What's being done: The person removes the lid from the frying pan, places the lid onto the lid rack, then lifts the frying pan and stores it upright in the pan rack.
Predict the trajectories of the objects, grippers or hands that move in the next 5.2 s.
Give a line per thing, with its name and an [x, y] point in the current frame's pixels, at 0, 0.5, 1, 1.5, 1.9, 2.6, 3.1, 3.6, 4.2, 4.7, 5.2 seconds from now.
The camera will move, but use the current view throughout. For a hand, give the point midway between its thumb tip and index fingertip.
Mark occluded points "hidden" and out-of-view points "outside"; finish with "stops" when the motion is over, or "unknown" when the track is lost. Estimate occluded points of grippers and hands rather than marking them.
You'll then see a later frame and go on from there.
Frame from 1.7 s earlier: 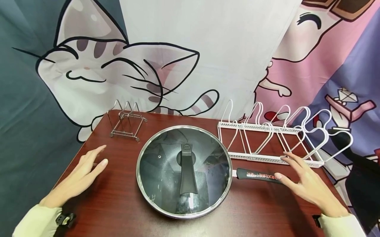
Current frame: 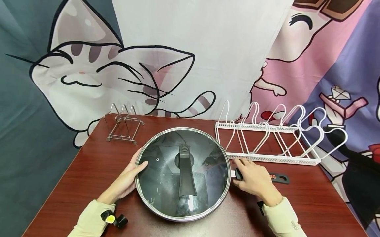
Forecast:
left hand: [143, 155] [143, 156] [143, 156] [145, 157] [144, 158] [146, 147] [161, 149] [180, 153] [182, 151] [185, 152] [186, 151]
right hand: [233, 172] [234, 179] [242, 179] [241, 179] stops

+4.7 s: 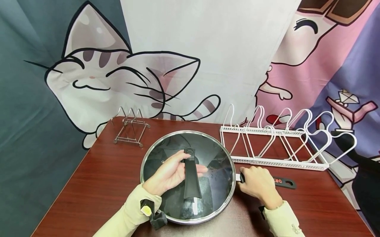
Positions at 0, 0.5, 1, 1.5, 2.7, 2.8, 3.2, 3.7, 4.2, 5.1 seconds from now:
glass lid with black handle: [188, 174] [188, 175] [188, 175] [188, 175] [188, 173] [188, 173] [188, 175] [189, 176] [187, 173] [185, 165]
left hand: [189, 154] [191, 153] [194, 158] [195, 158] [194, 159] [194, 158] [193, 161] [194, 161] [192, 159] [189, 150]

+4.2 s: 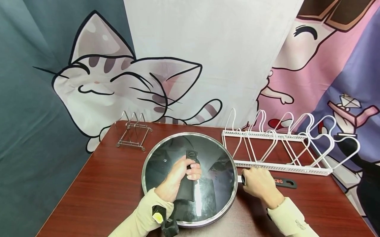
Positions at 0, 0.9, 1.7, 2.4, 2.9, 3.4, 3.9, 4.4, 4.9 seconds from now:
glass lid with black handle: [189, 176] [187, 168] [188, 164] [187, 163] [187, 157] [187, 155] [186, 151] [191, 150] [190, 150]
left hand: [194, 162] [191, 153] [191, 148] [194, 147] [196, 149] [197, 158] [200, 166] [201, 173] [198, 174]

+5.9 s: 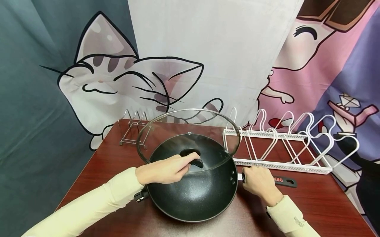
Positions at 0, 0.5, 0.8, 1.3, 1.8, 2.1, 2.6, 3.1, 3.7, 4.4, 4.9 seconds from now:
glass lid with black handle: [188, 142] [178, 125] [171, 120] [157, 114] [146, 111] [140, 110] [122, 99] [102, 92] [91, 95] [101, 101] [107, 106]
left hand: [196, 164] [189, 148] [184, 140] [173, 132] [165, 127] [160, 125] [146, 112] [131, 100] [120, 98] [126, 103] [128, 108]

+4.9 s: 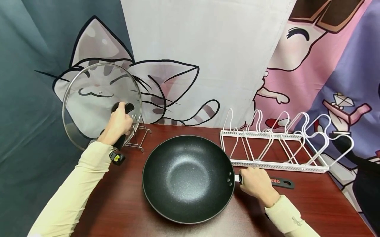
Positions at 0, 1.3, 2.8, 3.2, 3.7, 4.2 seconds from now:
glass lid with black handle: [103, 109] [114, 113] [120, 110] stops
left hand: [124, 110] [134, 116] [141, 113] [142, 108] [137, 116] [132, 152]

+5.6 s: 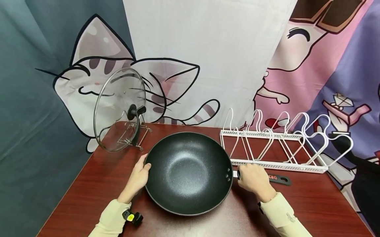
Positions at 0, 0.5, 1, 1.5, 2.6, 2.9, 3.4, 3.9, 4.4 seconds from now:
black frying pan: [188, 174] [189, 168] [189, 164] [190, 160] [189, 157] stops
left hand: [149, 159] [151, 155] [152, 152] [153, 148] [153, 149] [153, 149] [154, 146] [155, 144] [152, 147]
right hand: [244, 178] [243, 173] [242, 169] [241, 166] [239, 164] [236, 163] [237, 165] stops

